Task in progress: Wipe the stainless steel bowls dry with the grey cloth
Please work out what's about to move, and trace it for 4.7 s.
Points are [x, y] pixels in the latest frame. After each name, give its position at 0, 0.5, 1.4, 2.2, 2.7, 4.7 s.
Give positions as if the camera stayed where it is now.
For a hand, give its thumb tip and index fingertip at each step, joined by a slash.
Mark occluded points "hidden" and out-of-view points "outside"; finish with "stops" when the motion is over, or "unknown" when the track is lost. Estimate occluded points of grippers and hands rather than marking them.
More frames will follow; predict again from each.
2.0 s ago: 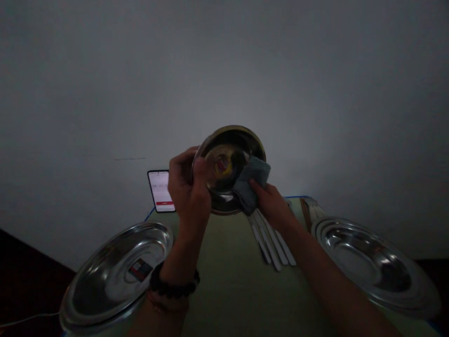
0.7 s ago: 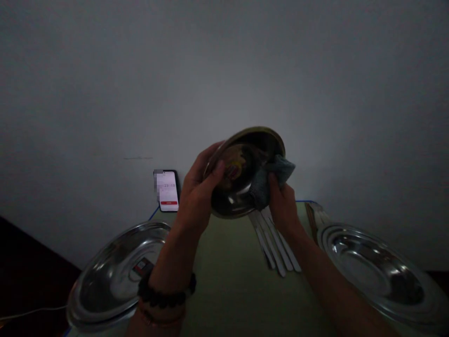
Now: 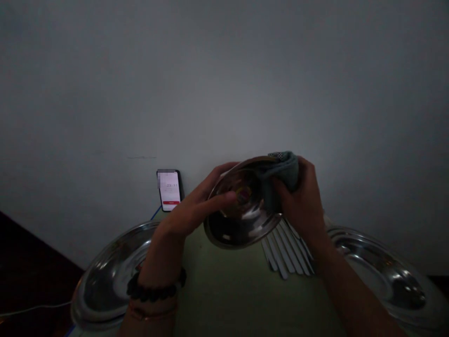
small round stainless steel bowl: [244, 201] [230, 163] [252, 213] [237, 179] [245, 178] [264, 184]
grey cloth: [281, 176] [262, 179] [272, 178] [267, 183] [279, 177] [251, 198]
left hand: [239, 195]/[244, 165] [198, 160]/[209, 146] [239, 180]/[251, 172] [216, 166]/[222, 154] [223, 175]/[230, 151] [239, 174]/[246, 167]
right hand: [274, 178]/[286, 159] [260, 178]/[256, 177] [269, 178]/[274, 163] [268, 177]/[264, 178] [283, 168]/[275, 181] [242, 199]/[227, 177]

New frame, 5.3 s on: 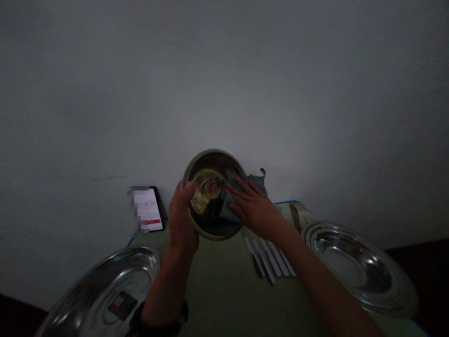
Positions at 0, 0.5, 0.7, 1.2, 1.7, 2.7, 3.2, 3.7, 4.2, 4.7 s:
small round stainless steel bowl: [214, 194] [211, 190] [210, 191] [228, 202] [216, 218] [215, 197] [226, 247] [216, 199] [222, 235] [218, 243]
grey cloth: [243, 196] [228, 207] [226, 211] [264, 187] [231, 185] [258, 200] [240, 217] [258, 198] [260, 206] [243, 207]
left hand: [192, 181]/[202, 175] [185, 181]/[195, 179] [183, 180]/[198, 178] [198, 188]/[200, 192] [204, 188]/[206, 205] [174, 182]/[182, 197] [225, 206]/[225, 230] unknown
right hand: [229, 208]/[221, 192] [209, 230]/[204, 210] [209, 231]/[211, 219] [253, 189]/[254, 197] [237, 206]/[238, 168] [255, 180]/[243, 183] [232, 208]/[237, 217] [256, 179]/[246, 187] [245, 191]/[245, 205] [240, 191]/[241, 206]

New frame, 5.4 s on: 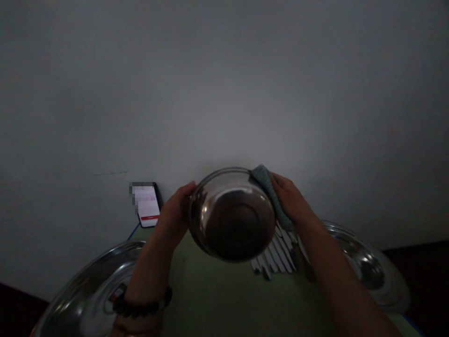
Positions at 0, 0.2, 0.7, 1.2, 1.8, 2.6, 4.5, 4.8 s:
small round stainless steel bowl: [232, 213] [224, 239] [208, 190] [215, 235] [212, 189] [222, 191] [212, 193] [208, 192]
grey cloth: [271, 193] [251, 207] [235, 218] [251, 202] [241, 216] [258, 208] [251, 190] [221, 203]
left hand: [197, 183]/[203, 192] [212, 194]/[212, 211] [172, 185]/[178, 183] [194, 187]/[197, 204] [175, 184]/[184, 182] [179, 184]/[185, 187] [176, 182]/[189, 187] [189, 175]/[202, 198]
right hand: [258, 175]/[251, 183] [241, 190]/[242, 203] [241, 194]/[232, 196] [242, 187]/[236, 190] [242, 194]/[237, 200] [252, 186]/[244, 188] [261, 179]/[251, 170] [224, 205]/[225, 174]

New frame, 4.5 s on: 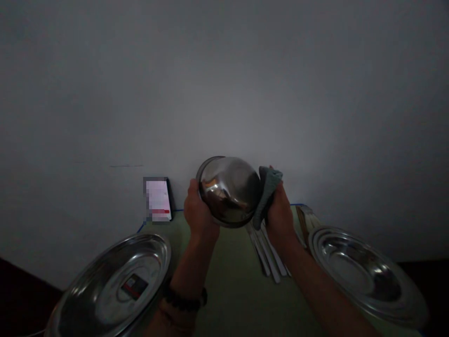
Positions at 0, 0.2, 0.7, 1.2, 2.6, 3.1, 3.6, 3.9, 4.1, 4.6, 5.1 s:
small round stainless steel bowl: [228, 191] [227, 189] [232, 213] [225, 191] [236, 190] [220, 190] [231, 218] [236, 211] [236, 218] [246, 233] [235, 189]
grey cloth: [267, 191] [239, 201] [245, 198] [257, 193] [274, 190] [229, 193] [256, 194] [289, 172] [314, 166] [267, 204] [274, 191]
left hand: [195, 178]/[206, 183] [210, 172]/[220, 195] [238, 183]/[242, 205] [187, 176]/[201, 175] unknown
right hand: [278, 180]/[267, 171] [242, 203]/[245, 173] [241, 208]/[235, 175] [263, 187]/[263, 167] [281, 178]/[277, 168] [227, 216]/[232, 184] [258, 197]/[248, 177] [299, 168]/[285, 171] [302, 172]/[284, 165] [262, 189]/[255, 195] [276, 180]/[262, 176]

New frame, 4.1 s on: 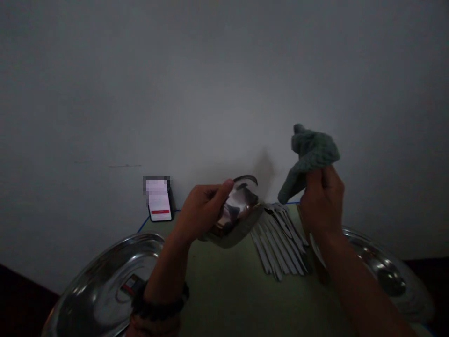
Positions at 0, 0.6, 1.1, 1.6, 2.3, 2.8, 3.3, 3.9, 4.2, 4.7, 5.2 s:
small round stainless steel bowl: [235, 213] [245, 227] [233, 185] [226, 179] [250, 208] [238, 197] [234, 184] [241, 209] [246, 219] [241, 197] [219, 177]
grey cloth: [311, 158] [266, 198] [273, 187] [250, 190] [265, 185] [276, 178] [244, 186] [299, 162] [251, 185] [283, 166] [232, 181]
left hand: [232, 181]/[224, 211] [238, 195]/[229, 222] [193, 176]/[204, 173] [198, 177]/[225, 174] [276, 215]/[247, 232] [202, 169]/[216, 187] [227, 178]/[238, 198] [246, 184]/[239, 202] [248, 189]/[237, 218] [198, 162]/[202, 195] [197, 168]/[215, 190]
right hand: [299, 165]/[282, 159] [261, 183]/[253, 190] [274, 176]/[261, 173] [253, 190]/[260, 163] [264, 182]/[255, 162] [275, 171]/[261, 165] [239, 202]/[240, 170] [294, 173]/[295, 144] [261, 186]/[253, 175] [287, 165]/[267, 160] [224, 217]/[212, 186]

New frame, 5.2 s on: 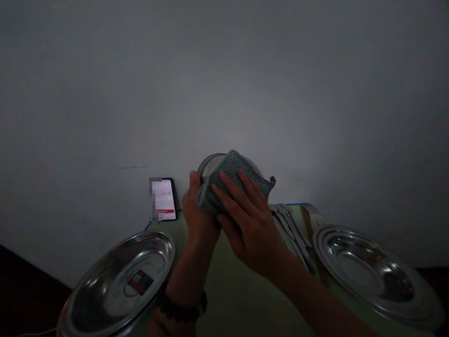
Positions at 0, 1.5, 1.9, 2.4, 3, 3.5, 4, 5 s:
small round stainless steel bowl: [221, 178] [245, 208] [239, 194] [247, 186] [242, 189] [239, 187] [264, 194] [239, 183]
grey cloth: [233, 182] [254, 185] [269, 173] [282, 174] [276, 176] [289, 163] [274, 174] [259, 189]
left hand: [200, 169]/[217, 190] [248, 179]/[245, 209] [221, 164]/[225, 193] [254, 214]/[267, 212] [201, 170]/[232, 169] [213, 169]/[234, 174] [264, 201]/[253, 163] [213, 169]/[227, 158]
right hand: [225, 215]/[214, 186] [258, 189]/[248, 165] [273, 173]/[262, 166] [280, 168]/[273, 162] [272, 177]/[270, 166] [293, 168]/[288, 159] [276, 175]/[262, 173] [247, 207]/[246, 188]

